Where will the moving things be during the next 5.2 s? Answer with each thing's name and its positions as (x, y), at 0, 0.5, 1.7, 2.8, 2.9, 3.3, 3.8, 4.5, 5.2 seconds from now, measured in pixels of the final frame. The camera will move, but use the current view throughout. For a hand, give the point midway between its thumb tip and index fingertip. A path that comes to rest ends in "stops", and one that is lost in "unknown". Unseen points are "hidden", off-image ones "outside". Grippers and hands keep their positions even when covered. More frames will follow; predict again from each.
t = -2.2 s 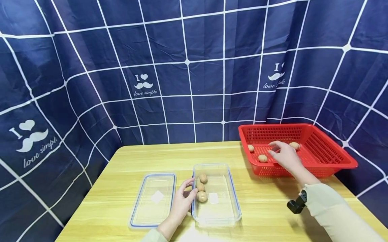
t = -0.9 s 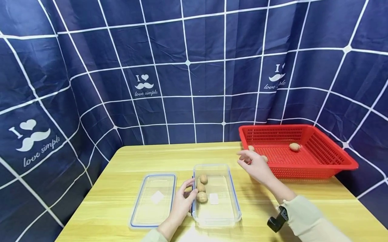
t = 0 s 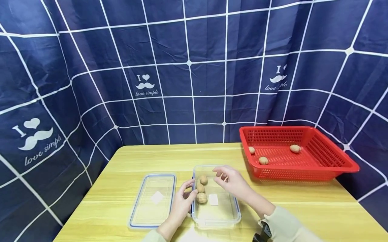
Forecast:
walnut: (202, 198) (202, 198) (202, 200) (203, 201) (203, 198) (203, 195) (207, 190) (218, 178) (232, 167)
right hand: (219, 176) (214, 184) (206, 203) (206, 204) (206, 202) (206, 198) (211, 193) (221, 181) (237, 168)

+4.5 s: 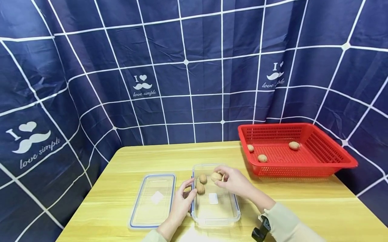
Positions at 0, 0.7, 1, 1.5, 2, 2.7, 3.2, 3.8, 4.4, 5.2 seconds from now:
walnut: (216, 177) (231, 166) (240, 159) (255, 150) (266, 147) (279, 150) (266, 157) stops
right hand: (220, 180) (236, 167) (244, 160) (260, 151) (272, 147) (284, 149) (286, 150) (281, 148) (271, 148) (252, 154)

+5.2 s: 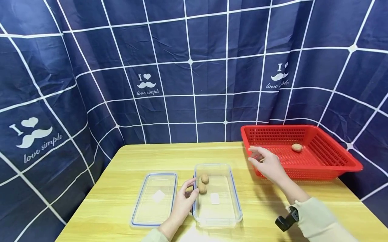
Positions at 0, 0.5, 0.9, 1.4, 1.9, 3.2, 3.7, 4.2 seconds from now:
right hand: (255, 155) (241, 160) (228, 164) (216, 169) (213, 177) (207, 190) (207, 193) (207, 194)

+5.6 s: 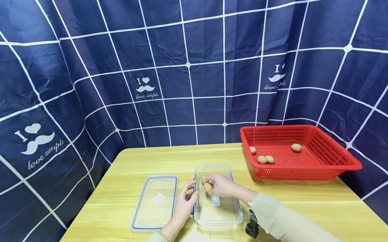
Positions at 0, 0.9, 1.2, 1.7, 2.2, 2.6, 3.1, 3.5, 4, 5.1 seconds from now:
walnut: (208, 187) (214, 176) (219, 168) (232, 162) (246, 154) (260, 150) (274, 149) (283, 150) (285, 158) (285, 158)
right hand: (213, 190) (218, 178) (224, 170) (238, 164) (252, 155) (265, 151) (280, 149) (288, 150) (292, 152) (280, 147)

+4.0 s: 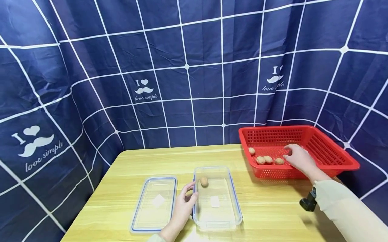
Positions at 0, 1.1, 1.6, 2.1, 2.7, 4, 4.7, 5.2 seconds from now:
right hand: (291, 153) (278, 148) (269, 148) (259, 149) (245, 153) (219, 170) (211, 176) (211, 178)

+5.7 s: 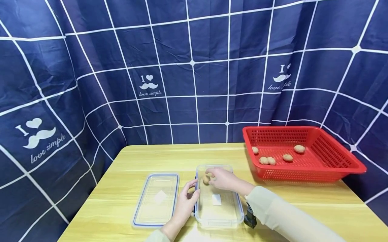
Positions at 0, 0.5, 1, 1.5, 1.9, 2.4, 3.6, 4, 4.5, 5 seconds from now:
walnut: (206, 179) (207, 179) (209, 181) (208, 180) (208, 177) (211, 173) (226, 161) (234, 157) (243, 152) (251, 151)
right hand: (213, 180) (212, 182) (212, 185) (211, 183) (212, 180) (214, 175) (230, 162) (237, 158) (246, 153) (255, 152)

